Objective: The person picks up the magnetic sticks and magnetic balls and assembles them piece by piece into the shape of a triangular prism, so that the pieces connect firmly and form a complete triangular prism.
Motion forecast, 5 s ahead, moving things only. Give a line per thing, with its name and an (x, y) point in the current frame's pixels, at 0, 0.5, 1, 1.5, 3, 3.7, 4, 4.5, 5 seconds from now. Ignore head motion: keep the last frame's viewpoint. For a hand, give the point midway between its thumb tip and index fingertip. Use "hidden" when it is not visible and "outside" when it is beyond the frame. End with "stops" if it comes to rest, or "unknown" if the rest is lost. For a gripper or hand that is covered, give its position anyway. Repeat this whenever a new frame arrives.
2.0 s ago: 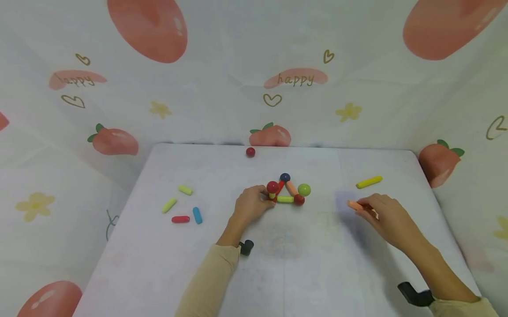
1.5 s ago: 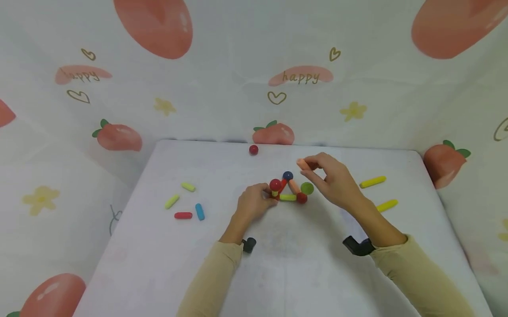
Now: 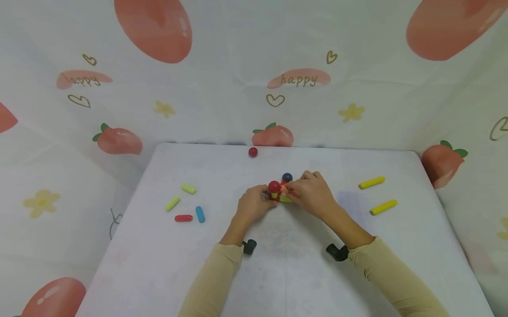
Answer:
short lime magnetic stick: (188, 188) (188, 188) (188, 188) (188, 188) hidden (214, 167) (269, 165) (294, 178) (292, 182)
left hand: (273, 201) (273, 201) (273, 201) (273, 201) (194, 178) (214, 168) (269, 168) (293, 180) (288, 180)
right hand: (285, 194) (284, 195) (299, 190) (301, 197) stops

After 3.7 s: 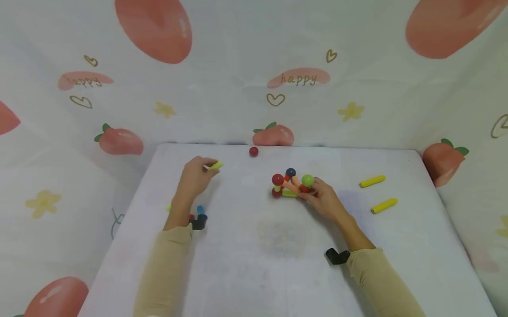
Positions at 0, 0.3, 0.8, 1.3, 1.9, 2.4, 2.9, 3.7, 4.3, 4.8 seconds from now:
long peach magnetic stick: (291, 187) (291, 187) (292, 188) (293, 189) (281, 189) (279, 193) (285, 180) (293, 178) stops
short lime magnetic stick: (215, 166) (269, 164) (294, 177) (292, 181) (284, 182) (282, 184) (287, 173) (295, 171) stops
short blue magnetic stick: (201, 210) (201, 210) (201, 210) (201, 210) (201, 210) (201, 210) (201, 210) (200, 210) (199, 210) (219, 193)
left hand: (215, 168) (269, 167) (293, 179) (289, 179) (272, 185) (274, 202) (272, 191) (216, 192) (200, 209) (219, 193)
right hand: (298, 196) (298, 195) (298, 194) (298, 195) (299, 193) (301, 191) (304, 187) (306, 191) stops

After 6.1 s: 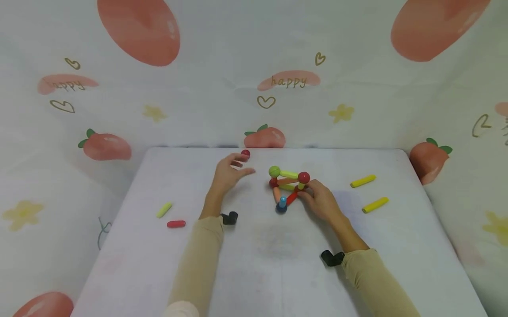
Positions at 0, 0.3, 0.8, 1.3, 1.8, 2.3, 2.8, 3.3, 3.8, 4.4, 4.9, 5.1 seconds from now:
magnetic stick-and-ball structure: (288, 187) (288, 187) (288, 187) (288, 187) (288, 187) (288, 187) (284, 183) (281, 178) stops
short lime magnetic stick: (289, 174) (289, 174) (289, 174) (289, 174) (289, 174) (289, 174) (285, 170) (277, 169) stops
short blue magnetic stick: (283, 202) (283, 202) (283, 202) (283, 202) (283, 201) (282, 200) (282, 200) (294, 190) stops
red magnetic ball: (245, 154) (245, 154) (244, 151) (277, 184) (285, 191) (283, 191) (284, 192) (296, 182) stops
long yellow magnetic stick: (375, 204) (375, 204) (375, 204) (375, 204) (375, 204) (375, 204) (375, 204) (375, 204) (375, 204) (372, 206) (351, 196) (327, 174)
left hand: (250, 165) (243, 151) (243, 151) (276, 185) (285, 193) (280, 193) (263, 180) (265, 191) stops
right hand: (299, 192) (299, 192) (299, 191) (296, 186) (296, 186) (296, 185) (283, 209) (295, 199) (336, 192) (371, 209) (353, 200) (328, 180)

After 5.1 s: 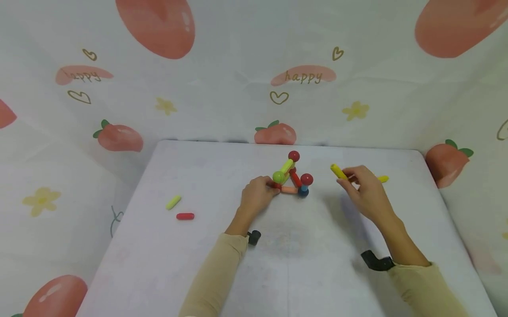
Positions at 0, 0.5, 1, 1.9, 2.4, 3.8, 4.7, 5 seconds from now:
long yellow magnetic stick: (340, 173) (291, 171) (292, 181) (290, 183) (291, 184) stops
short lime magnetic stick: (174, 203) (174, 203) (174, 203) (174, 203) (174, 203) (182, 189) (295, 176) (296, 178)
left hand: (275, 189) (275, 189) (275, 188) (275, 189) (275, 189) (182, 188) (295, 178) (294, 180)
right hand: (340, 180) (289, 173) (293, 185) (288, 185) (298, 193) stops

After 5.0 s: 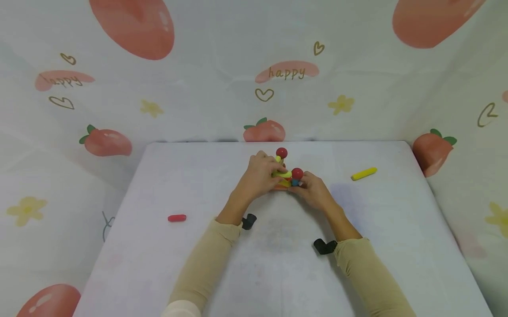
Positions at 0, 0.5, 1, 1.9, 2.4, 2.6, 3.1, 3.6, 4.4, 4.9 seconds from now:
short blue magnetic stick: (294, 182) (294, 184) (286, 191) (267, 186) stops
red magnetic ball: (297, 173) (295, 176) (288, 182) (267, 178) stops
short lime magnetic stick: (283, 174) (280, 174) (277, 173) (271, 165) stops
long yellow magnetic stick: (364, 173) (364, 173) (364, 173) (364, 173) (364, 173) (357, 177) (350, 176) (308, 158) (278, 178) (276, 180)
left hand: (283, 176) (267, 173) (265, 162) (265, 190) stops
right hand: (289, 189) (287, 191) (296, 176) (303, 181) (350, 172) (355, 173) (352, 178) (307, 161) (276, 178) (275, 183)

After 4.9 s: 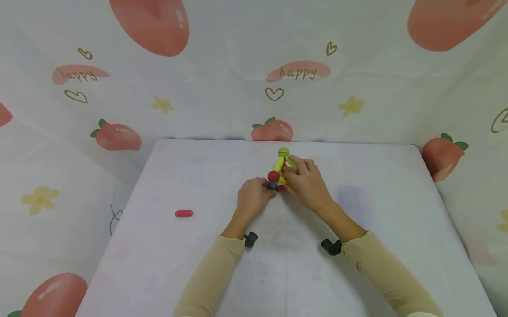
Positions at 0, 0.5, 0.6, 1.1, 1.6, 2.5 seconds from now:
left hand: (271, 190) (271, 190) (271, 190) (271, 190) (258, 187) (181, 213)
right hand: (282, 182) (293, 175) (295, 181) (293, 186) stops

